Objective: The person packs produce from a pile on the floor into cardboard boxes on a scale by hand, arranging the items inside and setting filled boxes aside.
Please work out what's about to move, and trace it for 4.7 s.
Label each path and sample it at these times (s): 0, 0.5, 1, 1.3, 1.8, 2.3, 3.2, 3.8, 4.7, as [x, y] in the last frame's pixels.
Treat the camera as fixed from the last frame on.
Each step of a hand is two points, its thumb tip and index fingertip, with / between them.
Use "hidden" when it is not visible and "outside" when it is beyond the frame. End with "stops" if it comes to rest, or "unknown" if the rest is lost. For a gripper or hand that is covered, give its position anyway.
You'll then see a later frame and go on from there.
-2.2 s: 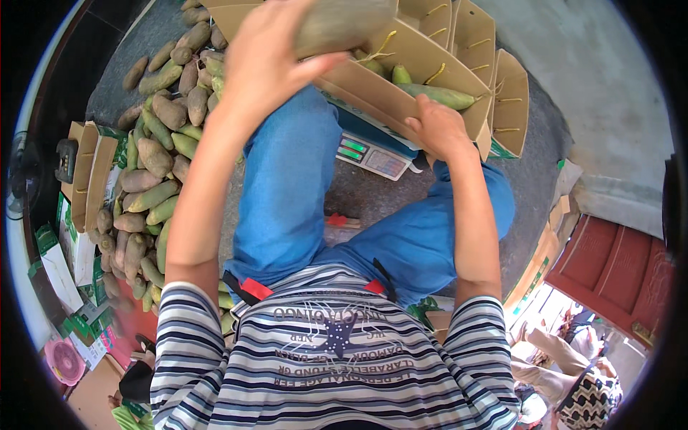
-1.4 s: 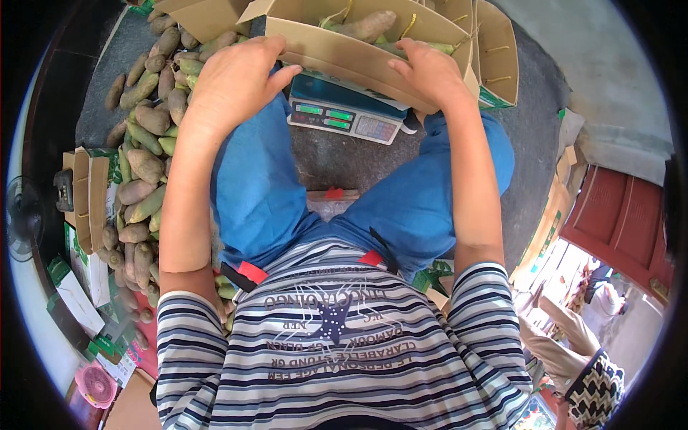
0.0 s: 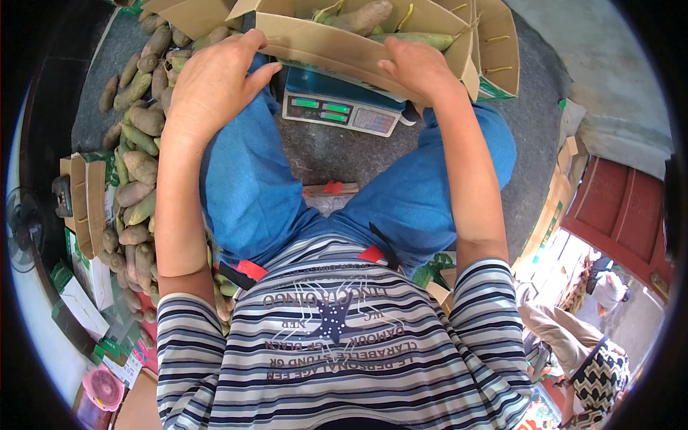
cardboard box with yellow handles: [363, 43] [366, 38] [364, 32] [366, 24] [363, 28] [376, 46] [498, 245] [501, 237] [501, 237]
cardboard box with yellow handles: [497, 52] [497, 52] [497, 52] [497, 52] [497, 52] [497, 52] [497, 52] [490, 55] [506, 114]
left hand: [269, 66]/[258, 45] [256, 64]/[245, 45] [253, 67]/[240, 47] [276, 59]/[271, 39] [320, 48]/[322, 40] [341, 63]/[342, 58] [489, 247]/[491, 244] [288, 61]/[281, 44] [305, 93]/[295, 73]
right hand: [383, 63]/[393, 50] [383, 65]/[388, 56] [381, 64]/[387, 55] [378, 64]/[385, 57] [405, 10]/[414, 0] [416, 39]/[418, 36] [524, 221]/[524, 217] [457, 79]/[464, 80] [511, 153]/[514, 146]

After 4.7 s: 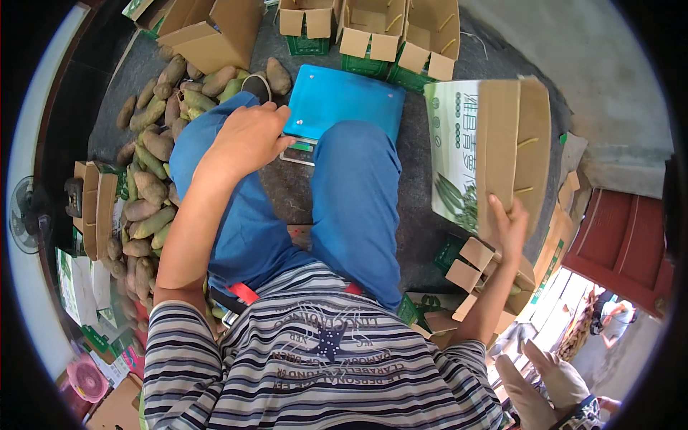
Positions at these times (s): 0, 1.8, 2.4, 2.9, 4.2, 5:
cardboard box with yellow handles: [489, 156] [351, 64] [348, 63] [343, 66] [345, 63] [345, 60]
green radish with long root: hidden hidden [211, 302] [212, 205] hidden [231, 259]
left hand: [287, 141]/[279, 123] [190, 252]/[182, 248] [221, 304]/[208, 315] [216, 207]/[214, 209] [172, 198]/[159, 199] [166, 181]/[168, 199]
right hand: [495, 195]/[499, 189] [385, 92]/[398, 86] [385, 97]/[395, 90] [377, 99]/[385, 91] [384, 103]/[389, 94] [388, 103]/[393, 94]

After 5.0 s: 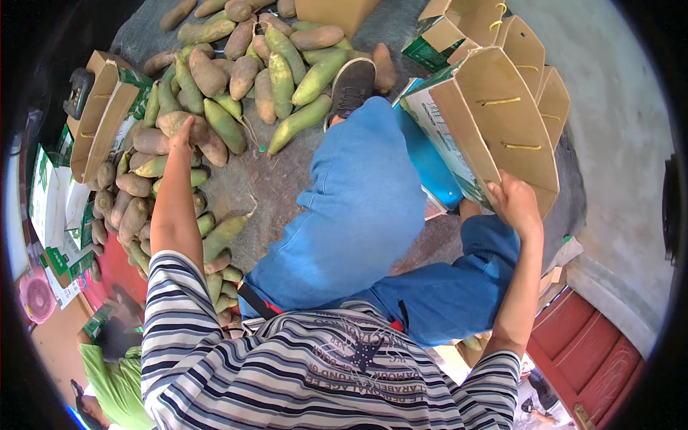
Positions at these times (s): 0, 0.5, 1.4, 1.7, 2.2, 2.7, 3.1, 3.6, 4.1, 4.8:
plump brown radish: [183, 127] [228, 124] [481, 139] stops
green and brown radish: [265, 96] [265, 96] [265, 96] [265, 96] [267, 87] [249, 84] [517, 89] [533, 188] stops
green radish: [319, 76] [319, 76] [319, 76] [319, 76] [319, 76] [319, 76] [319, 76] [314, 72] [312, 85] [490, 103]
left hand: [193, 116]/[185, 134] [230, 116]/[228, 119] [337, 66]/[322, 47] [279, 74]/[274, 43] [274, 106]/[267, 88] [246, 96]/[233, 97] [411, 14]/outside [306, 96]/[285, 82] [304, 97]/[298, 109] [379, 31]/[372, 33]
right hand: [493, 186]/[498, 177] [485, 187]/[492, 182] [483, 180]/[488, 170] [483, 185]/[489, 178] [483, 183]/[490, 178] [477, 178]/[482, 174] stops

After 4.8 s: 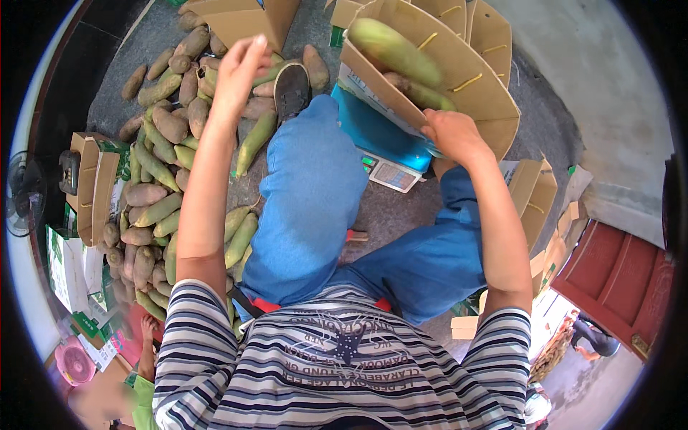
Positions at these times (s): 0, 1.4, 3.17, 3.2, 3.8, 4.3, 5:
cardboard box with yellow handles: [430, 75] [431, 80] [426, 88] stops
green radish: [396, 51] [393, 68] [393, 68] [393, 68] [393, 68] hidden hidden
long curved green radish: [256, 142] [246, 24] [248, 188] [244, 178] [413, 72] [418, 98] [418, 98]
green radish with long root: [234, 223] [234, 223] [234, 223] [234, 223] [234, 223] [234, 223] [234, 191]
left hand: [263, 39]/[269, 42] [293, 31]/[271, 12] [253, 184]/[237, 175] [250, 173]/[231, 166] [316, 38]/[306, 25] [239, 185]/[229, 175] [238, 209]/[225, 195]

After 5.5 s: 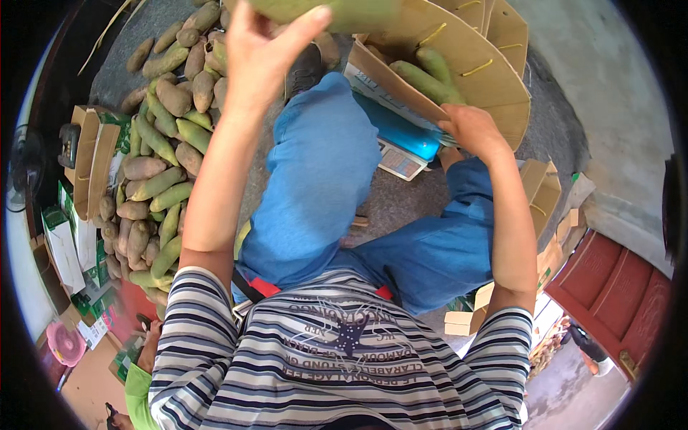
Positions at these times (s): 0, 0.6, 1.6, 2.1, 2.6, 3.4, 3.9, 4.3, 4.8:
cardboard box with yellow handles: [441, 67] [442, 78] [443, 69] [442, 76] [438, 74] [434, 72] [447, 75] [456, 79] [440, 69]
green radish with long root: [328, 11] [394, 65] [394, 65] [394, 65] hidden hidden hidden hidden hidden
green radish with thin root: [242, 236] hidden [244, 186] outside [415, 75] [427, 79] [423, 76] [455, 85] [488, 133]
left hand: [323, 15]/outside [277, 121]/[271, 112] [243, 182]/[242, 167] outside [362, 51]/[370, 35] [376, 61]/[406, 46] [404, 72]/[417, 46] [397, 106]/[401, 87] [390, 89]/[400, 80]
right hand: [442, 124]/[447, 116] [440, 127]/[443, 118] [438, 127]/[443, 118] [428, 126]/[431, 122] [430, 122]/[424, 121] [408, 114]/[404, 105] [401, 110]/[399, 99] [417, 109]/[416, 100] [495, 206]/[502, 192]

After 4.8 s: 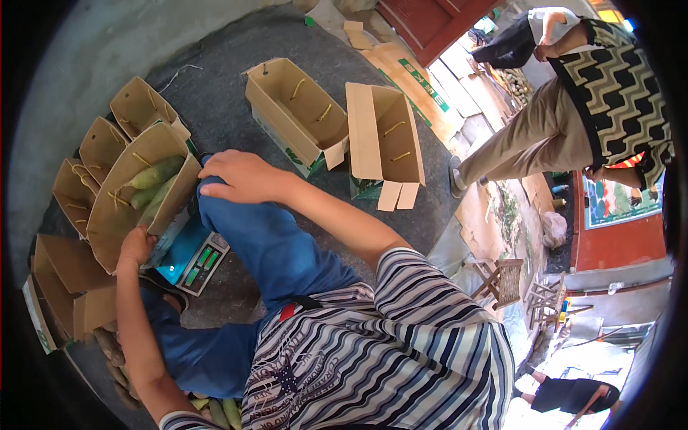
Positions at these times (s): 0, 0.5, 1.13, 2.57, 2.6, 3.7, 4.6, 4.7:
cardboard box with yellow handles: [296, 113] [296, 113] [297, 113] [193, 99] stops
cardboard box with yellow handles and long flap: [385, 143] [385, 143] [385, 143] [380, 142] [377, 140] [253, 84] stops
left hand: [152, 242]/[148, 230] [150, 241]/[148, 229] [154, 244]/[148, 232] [154, 246]/[150, 235] [155, 245]/[150, 235] [154, 244]/[148, 232] [156, 225]/[140, 214] [126, 220]/[111, 216]
right hand: [208, 194]/[205, 179] [199, 224]/[188, 191] [312, 157]/[320, 149] [371, 171]/[382, 168] [370, 169]/[380, 167] [255, 177]/[252, 168] [224, 182]/[216, 176] [222, 179]/[216, 178]

